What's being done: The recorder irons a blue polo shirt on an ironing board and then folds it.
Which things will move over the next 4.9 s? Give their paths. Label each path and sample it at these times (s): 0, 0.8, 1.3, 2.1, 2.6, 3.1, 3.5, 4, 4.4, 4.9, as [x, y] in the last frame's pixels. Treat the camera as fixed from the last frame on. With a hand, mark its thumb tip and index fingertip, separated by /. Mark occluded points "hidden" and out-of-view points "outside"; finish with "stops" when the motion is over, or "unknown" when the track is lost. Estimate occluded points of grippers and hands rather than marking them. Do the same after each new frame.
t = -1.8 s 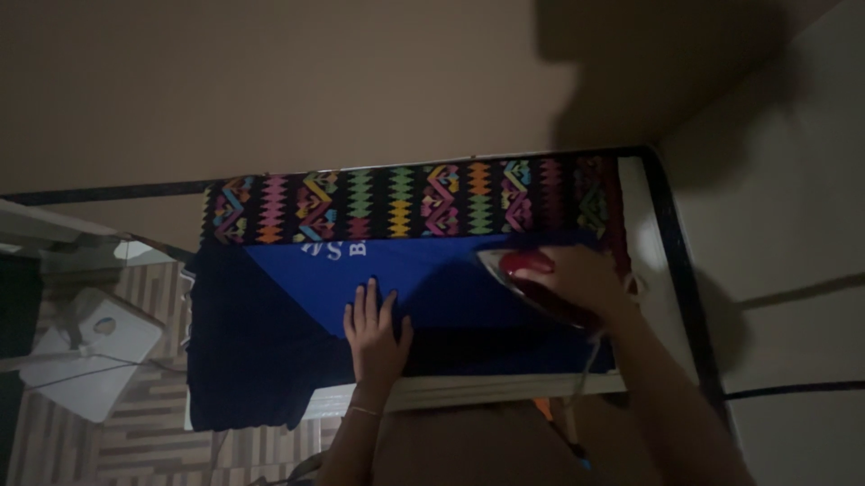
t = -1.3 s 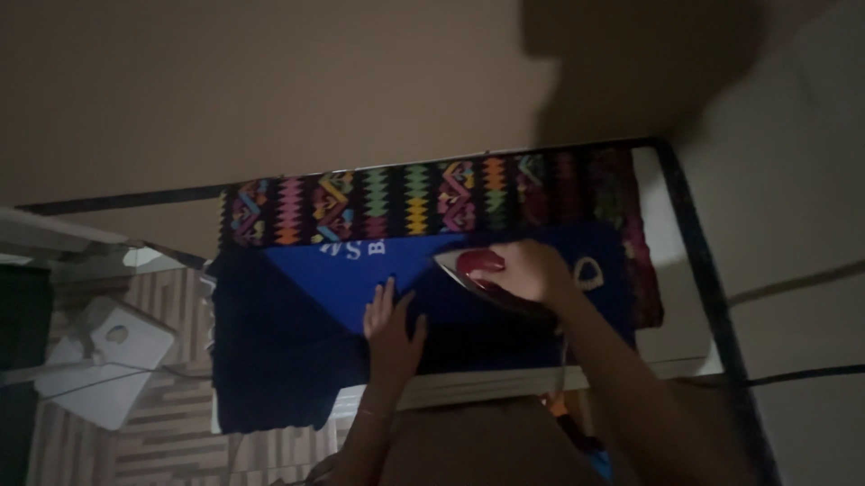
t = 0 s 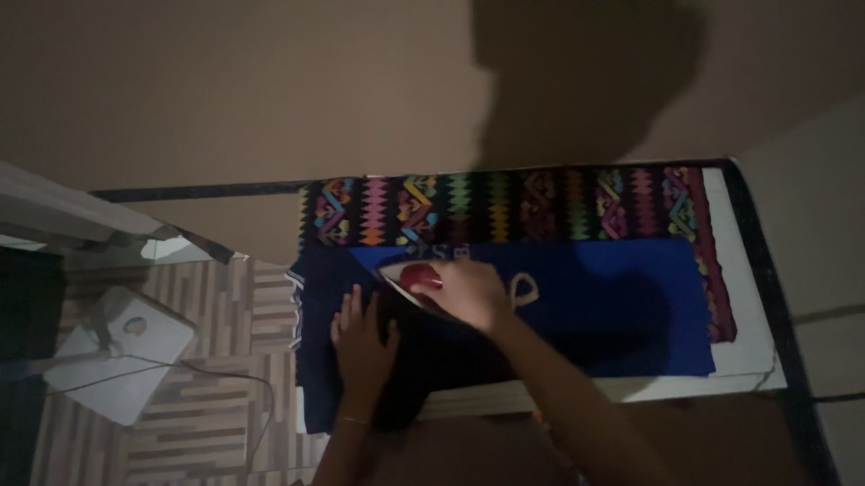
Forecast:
red clothes iron: [432, 290] [451, 293] [569, 287] [667, 286] [652, 279] [592, 279] [547, 282] [487, 290] [440, 289] [446, 302]
left hand: [391, 321]/[372, 292] [390, 316]/[371, 289] [472, 308]/[456, 280] [501, 304]/[485, 279] [501, 304]/[484, 278] [497, 305]/[480, 280] [471, 305]/[456, 283] [391, 316]/[372, 294] [377, 331]/[357, 309] [374, 334]/[355, 312]
right hand: [414, 288]/[426, 270] [436, 300]/[449, 285] [555, 287]/[571, 279] [662, 290]/[658, 271] [639, 287]/[639, 266] [574, 281]/[580, 264] [527, 287]/[533, 271] [468, 296]/[479, 275] [421, 293]/[431, 270] [436, 308]/[429, 286]

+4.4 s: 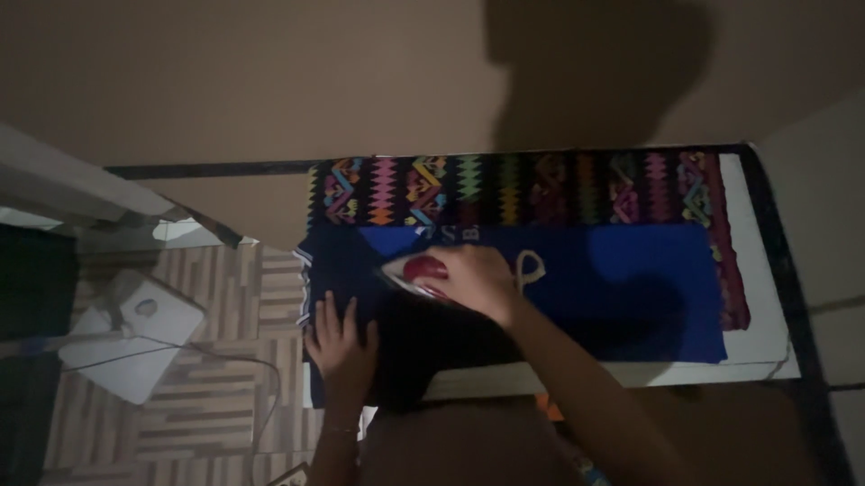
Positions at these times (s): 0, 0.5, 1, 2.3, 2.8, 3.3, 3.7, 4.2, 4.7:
red clothes iron: [435, 279] [441, 293] [553, 293] [663, 275] [599, 272] [518, 279] [475, 286] [436, 276] [446, 282]
left hand: [372, 321]/[351, 298] [369, 324]/[350, 301] [443, 322]/[435, 300] [475, 314]/[462, 290] [463, 314]/[447, 286] [387, 308]/[371, 281] [380, 317]/[364, 291] stops
right hand: [416, 283]/[426, 260] [431, 298]/[424, 276] [543, 295]/[541, 270] [652, 270]/[652, 244] [581, 270]/[584, 248] [504, 286]/[505, 257] [464, 297]/[460, 267] [417, 275]/[423, 254] [435, 294]/[430, 270]

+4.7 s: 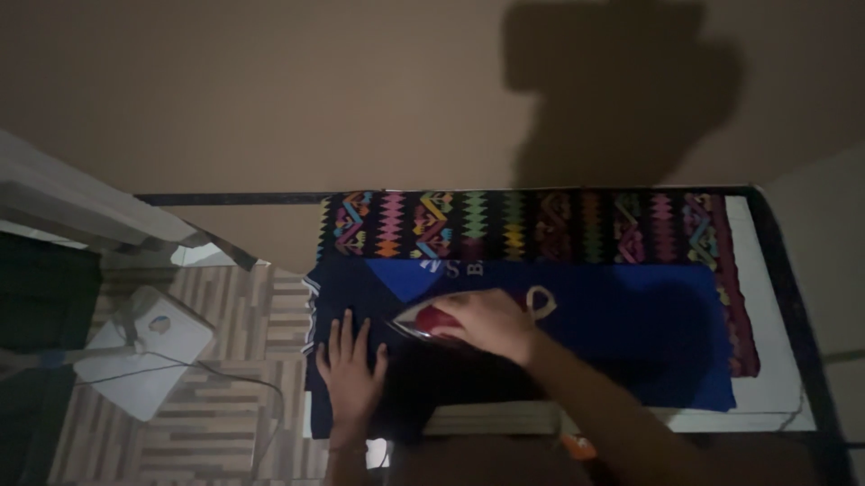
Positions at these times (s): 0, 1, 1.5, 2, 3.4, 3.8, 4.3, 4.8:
red clothes iron: [447, 320] [622, 313] [678, 306] [618, 311] [440, 296] [444, 298] [501, 300] [612, 297]
left hand: [382, 347]/[366, 320] [481, 332]/[469, 306] [484, 331]/[470, 306] [479, 333]/[465, 306] [373, 348]/[358, 325] [375, 345]/[361, 319] [414, 341]/[396, 318] [476, 336]/[461, 312]
right hand: [436, 332]/[432, 308] [611, 311]/[619, 281] [668, 296]/[671, 274] [600, 310]/[608, 287] [422, 300]/[433, 279] [424, 291]/[439, 277] [491, 295]/[495, 281] [595, 292]/[605, 272]

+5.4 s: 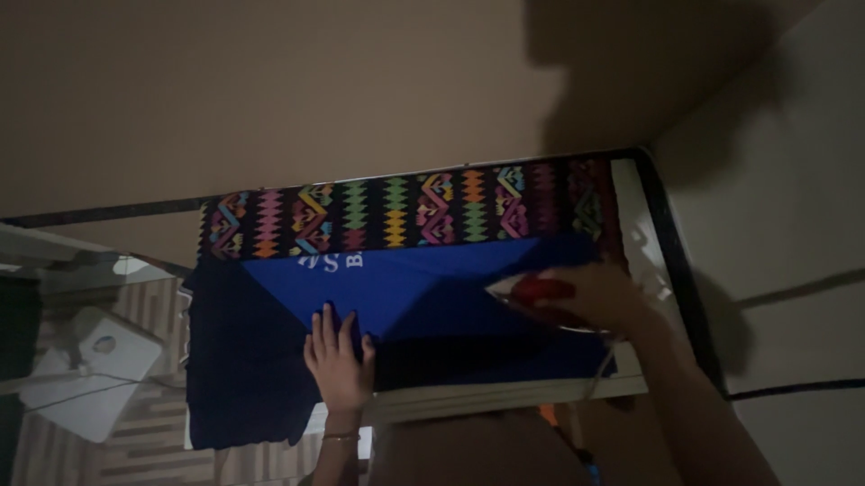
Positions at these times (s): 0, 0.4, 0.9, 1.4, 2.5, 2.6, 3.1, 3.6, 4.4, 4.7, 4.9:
red clothes iron: [550, 297] [540, 293] [474, 294] [409, 286] [297, 295] [297, 294] [358, 296] [468, 286] [530, 294] [511, 281] [495, 296]
left hand: [365, 337]/[350, 312] [367, 339]/[351, 315] [366, 341]/[349, 318] [317, 345]/[304, 321] [265, 353]/[250, 329] [264, 353]/[249, 329] [259, 351]/[245, 326] [350, 329]/[339, 305] [367, 328]/[354, 306] stops
right hand: [540, 304]/[535, 282] [523, 290]/[534, 268] [453, 293]/[465, 271] [390, 281]/[407, 267] [273, 290]/[296, 263] [274, 293]/[295, 270] [339, 297]/[358, 278] [453, 290]/[465, 264] [512, 301]/[515, 278] [491, 286]/[497, 269] [478, 306]/[478, 284]

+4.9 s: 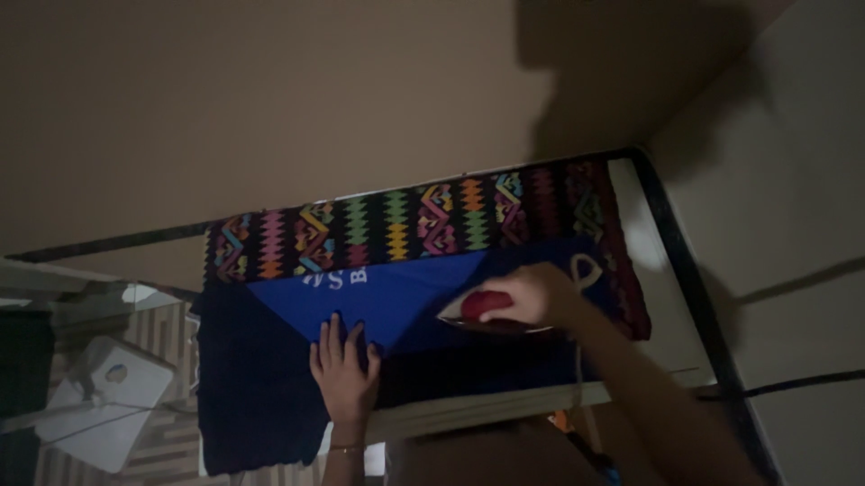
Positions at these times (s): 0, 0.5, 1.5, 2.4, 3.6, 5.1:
red clothes iron: [500, 309] [457, 308] [383, 313] [352, 318] [569, 290] [455, 297]
left hand: [370, 345]/[357, 324] [362, 344]/[349, 320] [266, 360]/[247, 341] [279, 380]/[261, 355] [396, 351]/[376, 325] [326, 362]/[309, 338]
right hand: [484, 320]/[483, 298] [438, 321]/[439, 296] [351, 330]/[357, 304] [319, 329]/[328, 304] [551, 273]/[571, 252] [436, 307]/[443, 281]

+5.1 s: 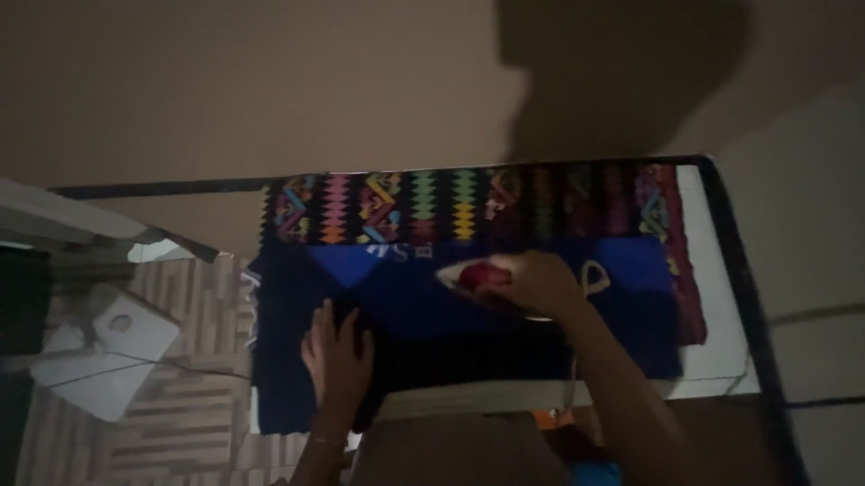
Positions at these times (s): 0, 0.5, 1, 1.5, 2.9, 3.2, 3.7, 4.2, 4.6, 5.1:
red clothes iron: [496, 283] [424, 280] [463, 249] [515, 214] [523, 216] stops
left hand: [366, 335]/[350, 310] [344, 346]/[327, 320] [278, 399]/[245, 392] [302, 425]/[306, 429] [386, 286]/[389, 261] [326, 293]/[322, 270] [316, 262]/[311, 254] [407, 356]/[407, 328] [385, 378]/[384, 371] [322, 285]/[315, 261]
right hand: [485, 291]/[492, 266] [399, 278]/[420, 260] [439, 250]/[458, 218] [498, 199]/[496, 165] [422, 362]/[440, 345] [496, 337]/[504, 304] [573, 272]/[581, 269] [594, 265]/[598, 256] [599, 256]/[599, 251] [472, 309]/[474, 271]

